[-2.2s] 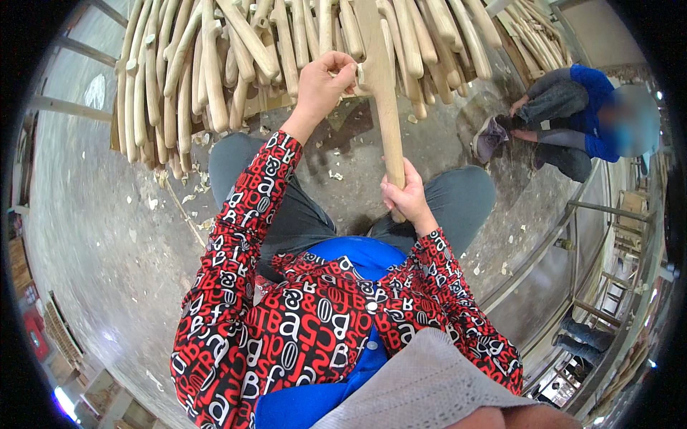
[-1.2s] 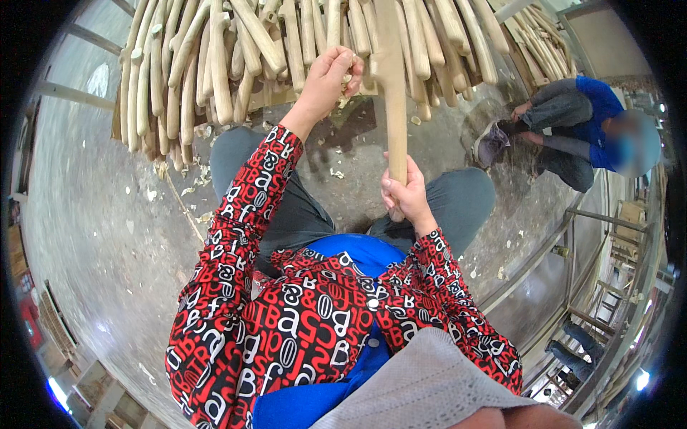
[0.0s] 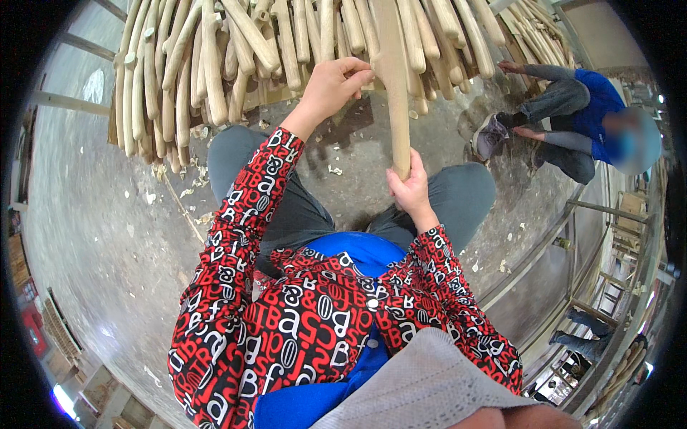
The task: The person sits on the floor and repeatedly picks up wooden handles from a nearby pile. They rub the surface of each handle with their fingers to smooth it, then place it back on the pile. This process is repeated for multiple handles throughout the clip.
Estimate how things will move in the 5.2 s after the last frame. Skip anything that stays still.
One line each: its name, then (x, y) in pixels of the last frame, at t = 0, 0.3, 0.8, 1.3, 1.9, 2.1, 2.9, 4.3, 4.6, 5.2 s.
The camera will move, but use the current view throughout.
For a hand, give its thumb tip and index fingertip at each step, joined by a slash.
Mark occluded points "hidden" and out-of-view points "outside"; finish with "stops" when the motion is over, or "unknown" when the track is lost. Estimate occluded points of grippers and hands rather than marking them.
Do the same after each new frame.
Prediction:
wooden handle with oval socket: (393, 70) (389, 71) (388, 70) (384, 72) (382, 77) (382, 76) (374, 84) (379, 80) stops
left hand: (370, 73)/(369, 73) (367, 71)/(366, 69) (367, 71)/(365, 73) (364, 72)/(358, 68) (355, 62)/(364, 61) (349, 60)/(353, 60) (365, 69)/(370, 61) (371, 77)/(381, 59) (371, 78)/(381, 59) (370, 73)/(370, 64)
right hand: (386, 171)/(398, 146) (388, 171)/(402, 146) (386, 171)/(401, 146) (382, 174)/(389, 149) (412, 180)/(384, 160) (417, 179)/(389, 163) (423, 194)/(399, 204) (429, 198)/(408, 212) (427, 196)/(406, 207) (422, 194)/(404, 202)

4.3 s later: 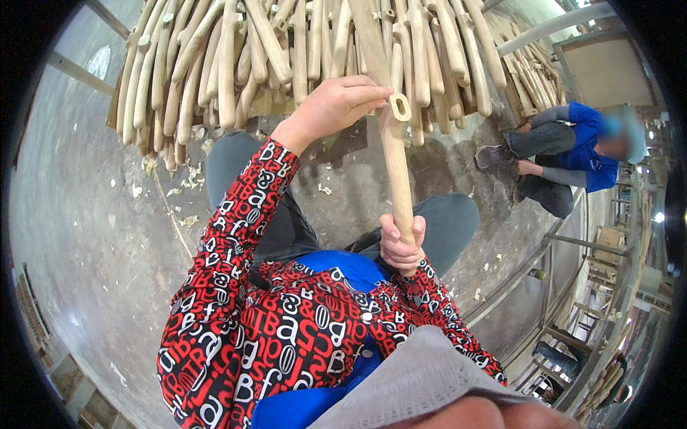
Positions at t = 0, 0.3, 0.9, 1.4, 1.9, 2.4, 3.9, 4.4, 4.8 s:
wooden handle with oval socket: (388, 109) (388, 106) (388, 104) (373, 116) (387, 120) (390, 121) hidden hidden hidden
wooden handle with oval socket: hidden hidden hidden (346, 39) (346, 39) (346, 39) (355, 17) (376, 6) (457, 0)
crumpled wad of masking tape scraps: hidden hidden hidden (347, 78) (330, 132) (332, 133) (284, 71) (279, 75) (284, 76)
left hand: (382, 106)/(395, 91) (381, 106)/(394, 91) (381, 102)/(382, 93) (353, 70)/(356, 67) (370, 115)/(367, 132) (373, 114)/(367, 123) (260, 45)/(260, 46) (270, 37)/(279, 32) (265, 40)/(275, 44)
right hand: (419, 226)/(399, 236) (418, 224)/(397, 232) (414, 221)/(396, 227) (406, 238)/(387, 239) (397, 242)/(385, 235) (390, 234)/(389, 226) (344, 81)/(357, 74) (390, 49)/(390, 47) (457, 38)/(465, 19)

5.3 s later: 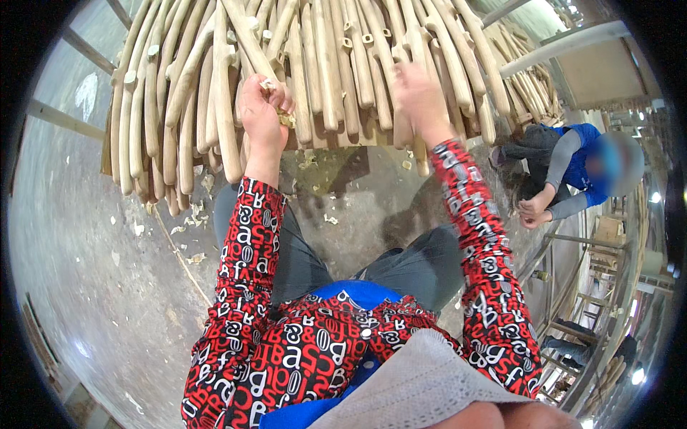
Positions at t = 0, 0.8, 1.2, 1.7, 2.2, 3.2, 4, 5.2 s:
wooden handle with taped socket: (325, 59) (336, 47) (375, 26) (397, 81) (435, 118) (414, 83) (415, 85) (406, 120)
crumpled wad of masking tape scraps: (283, 114) (298, 112) (302, 114) hidden hidden (368, 164) (375, 173) (361, 145)
left hand: (263, 69)/(276, 80) (295, 73)/(300, 62) (314, 75)/(316, 67) (390, 136)/(372, 129) (372, 109)/(374, 119) (388, 129)/(390, 133) (386, 134)/(388, 140) (373, 121)/(375, 120)
right hand: (407, 80)/(405, 70) (351, 84)/(346, 93) (396, 64)/(386, 65) (376, 137)/(385, 115) (394, 201)/(391, 193) (392, 196)/(406, 184) (390, 199)/(403, 184) (380, 211)/(380, 201)

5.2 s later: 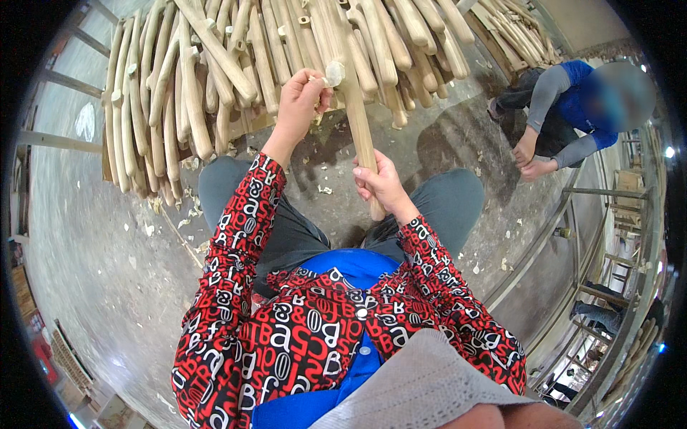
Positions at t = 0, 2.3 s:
crumpled wad of masking tape scraps: (319, 107) (308, 93)
left hand: (324, 82)/(326, 82) (334, 95)/(321, 74)
right hand: (356, 170)/(356, 161) (379, 171)/(389, 151)

